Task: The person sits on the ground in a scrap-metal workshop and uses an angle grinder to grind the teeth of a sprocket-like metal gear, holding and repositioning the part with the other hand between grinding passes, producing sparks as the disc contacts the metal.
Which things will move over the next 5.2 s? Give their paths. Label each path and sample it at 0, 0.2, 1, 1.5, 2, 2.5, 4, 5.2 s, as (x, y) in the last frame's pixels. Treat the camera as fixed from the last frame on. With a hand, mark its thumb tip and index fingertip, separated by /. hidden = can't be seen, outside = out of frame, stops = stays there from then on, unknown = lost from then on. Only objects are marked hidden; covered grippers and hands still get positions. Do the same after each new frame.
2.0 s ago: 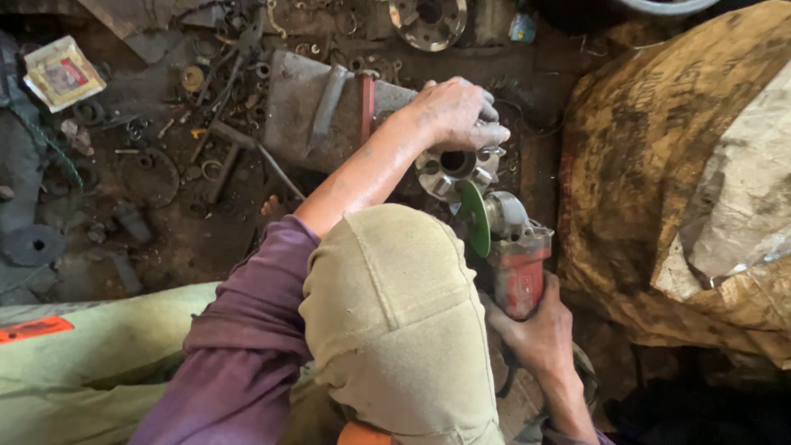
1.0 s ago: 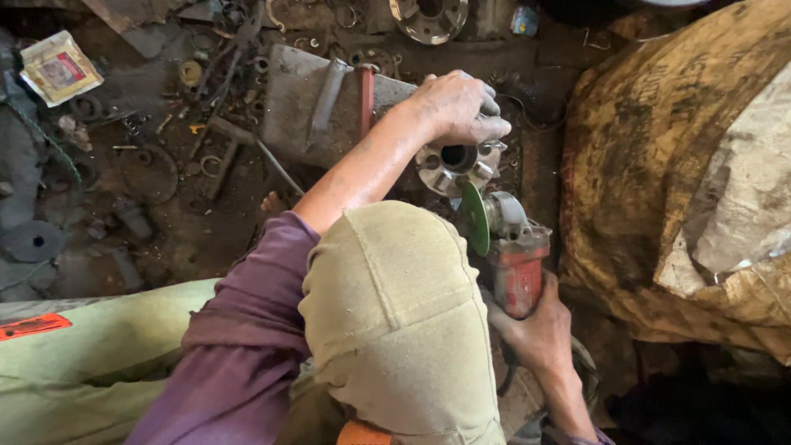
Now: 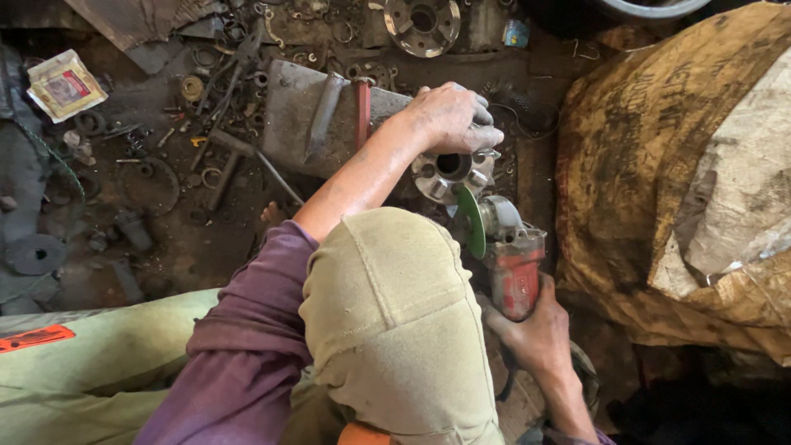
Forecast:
red angle grinder with green disc: (512, 261) (512, 262) (511, 259) (510, 259) (511, 260) (510, 259) (559, 265) (617, 188)
left hand: (497, 140)/(488, 127) (492, 141)/(486, 132) (495, 140)/(485, 128) (494, 140)/(484, 128) (497, 140)/(487, 125) (497, 144)/(487, 129) (288, 106)/(288, 80) (323, 223)/(327, 199)
right hand: (486, 310)/(532, 274) (484, 309)/(533, 275) (481, 306)/(529, 275) (483, 306)/(530, 276) (482, 307)/(530, 278) (485, 309)/(528, 276) (519, 320)/(562, 295) (558, 231)/(574, 202)

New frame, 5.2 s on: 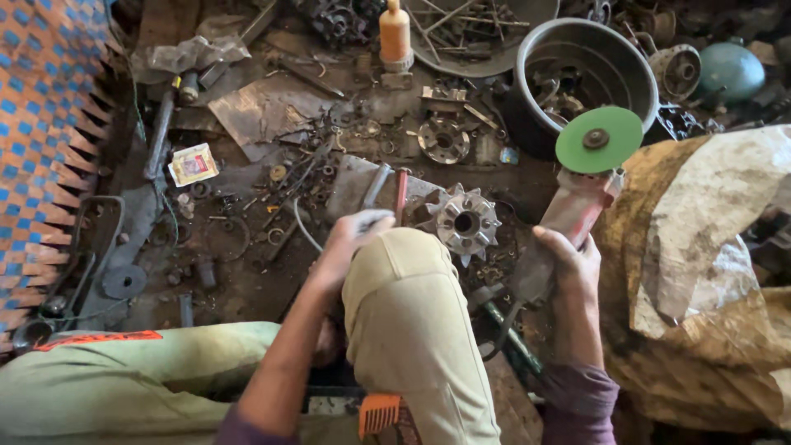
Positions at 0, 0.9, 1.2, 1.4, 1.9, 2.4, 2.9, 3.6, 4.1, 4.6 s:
red angle grinder with green disc: (575, 208) (572, 252) (572, 258) (576, 264) (565, 273) (562, 271) (539, 281) (520, 291) (517, 295) (556, 270)
round metal hub with raised lugs: (465, 222) (460, 210) (458, 208) (454, 218) (453, 220) (465, 201) (465, 212) stops
left hand: (388, 225)/(388, 217) (470, 199)/(465, 177) (466, 218)/(478, 207) (442, 247)/(458, 234) (459, 214)/(440, 182) (460, 221)/(480, 176) (464, 233)/(478, 197) (458, 227)/(460, 192) (452, 222)/(455, 198) (419, 209)/(417, 200)
right hand: (541, 234)/(552, 223) (549, 271)/(559, 261) (547, 274)/(558, 269) (550, 283)/(556, 279) (538, 288)/(547, 284) (532, 290)/(549, 284) (509, 310)/(535, 297) (491, 326)/(529, 310) (488, 328)/(525, 313) (495, 290)/(521, 273)

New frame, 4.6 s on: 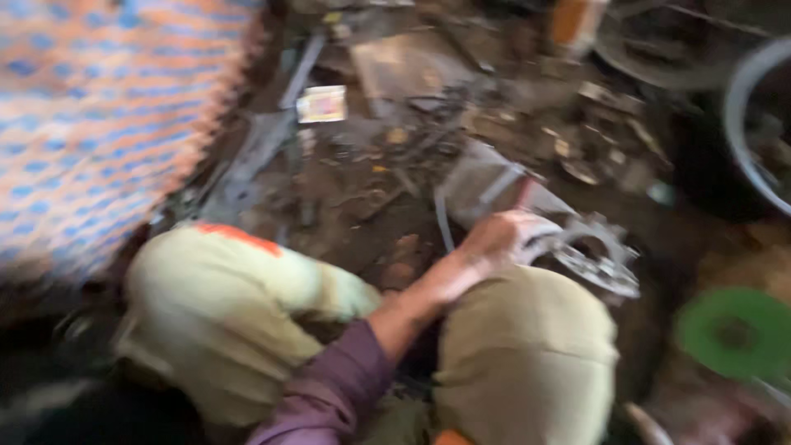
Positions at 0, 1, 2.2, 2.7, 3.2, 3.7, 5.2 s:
red angle grinder with green disc: (717, 389) outside (714, 398) (720, 370) (683, 364) (662, 331) (665, 303)
round metal hub with raised lugs: (593, 265) (593, 265) (593, 265) (690, 206) (677, 210) (633, 209) (613, 206)
metal pliers: (445, 115) (440, 87) (508, 199) (562, 193) (560, 197) (550, 196) (560, 199)
left hand: (555, 243)/(556, 230) (438, 96)/(421, 107) (500, 214)/(511, 191) (550, 194)/(556, 181) (551, 177)/(578, 174) (538, 176)/(536, 173) (539, 181)/(533, 175)
right hand: (614, 374)/(655, 365) (717, 399)/(751, 398) (662, 400)/(690, 397) (657, 373)/(685, 372) (635, 375)/(664, 373) (611, 360)/(662, 358) (610, 332)/(663, 329)

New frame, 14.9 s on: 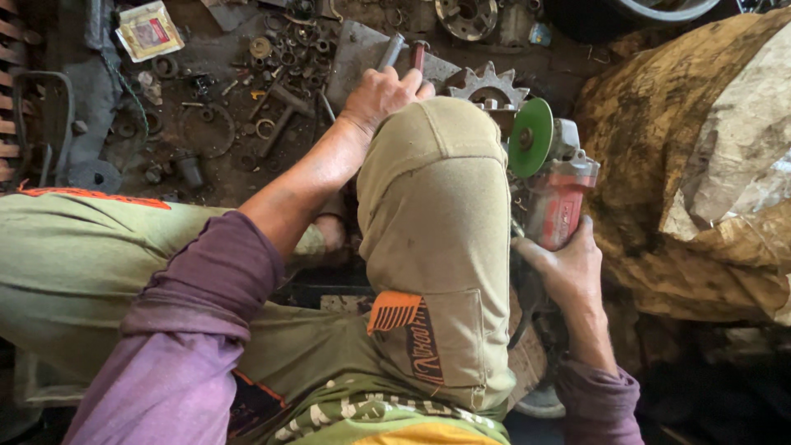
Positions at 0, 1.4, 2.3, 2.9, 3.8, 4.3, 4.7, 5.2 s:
red angle grinder with green disc: (556, 194) (559, 180) (558, 179) (574, 179) (595, 240) (591, 249) (599, 238) (605, 240)
round metal hub with raised lugs: (497, 119) (497, 114) (498, 114) (500, 101) (516, 126) (525, 130) (525, 130) (545, 116)
metal pliers: hidden hidden hidden (438, 95) (447, 119) (422, 111) (539, 86) hidden
left hand: (421, 100)/(413, 95) (418, 99)/(412, 93) (416, 101)/(410, 94) (415, 89)/(412, 82) (411, 126)/(404, 118) (408, 139)/(392, 119) (507, 114)/(510, 97) (541, 139)/(533, 124)
right hand: (518, 241)/(565, 224) (519, 228)/(566, 211) (518, 229)/(566, 210) (529, 227)/(576, 208) (553, 268)/(581, 261) (556, 272)/(578, 266) (565, 263)/(586, 256) (571, 261)/(590, 257)

